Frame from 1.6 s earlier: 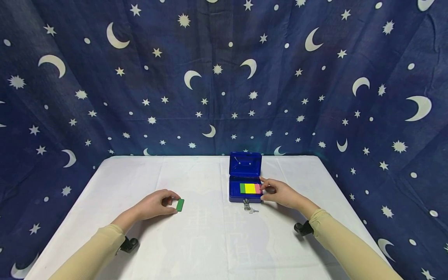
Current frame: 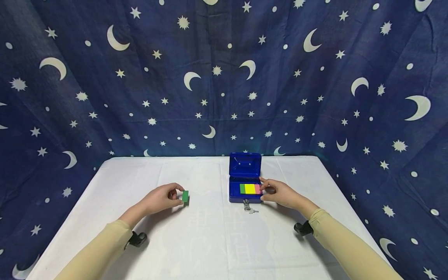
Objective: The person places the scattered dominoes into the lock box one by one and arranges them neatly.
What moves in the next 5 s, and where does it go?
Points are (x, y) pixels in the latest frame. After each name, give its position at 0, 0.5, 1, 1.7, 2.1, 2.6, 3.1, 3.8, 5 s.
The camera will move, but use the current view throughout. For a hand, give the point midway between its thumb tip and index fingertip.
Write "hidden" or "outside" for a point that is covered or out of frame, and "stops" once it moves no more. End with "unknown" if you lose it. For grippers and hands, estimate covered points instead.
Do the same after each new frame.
green domino: (186, 196) (197, 187) (209, 181) (222, 177) (229, 177) (236, 181) (238, 184) (238, 186) (238, 188)
left hand: (184, 199) (195, 189) (208, 184) (221, 178) (229, 179) (235, 183) (238, 186) stops

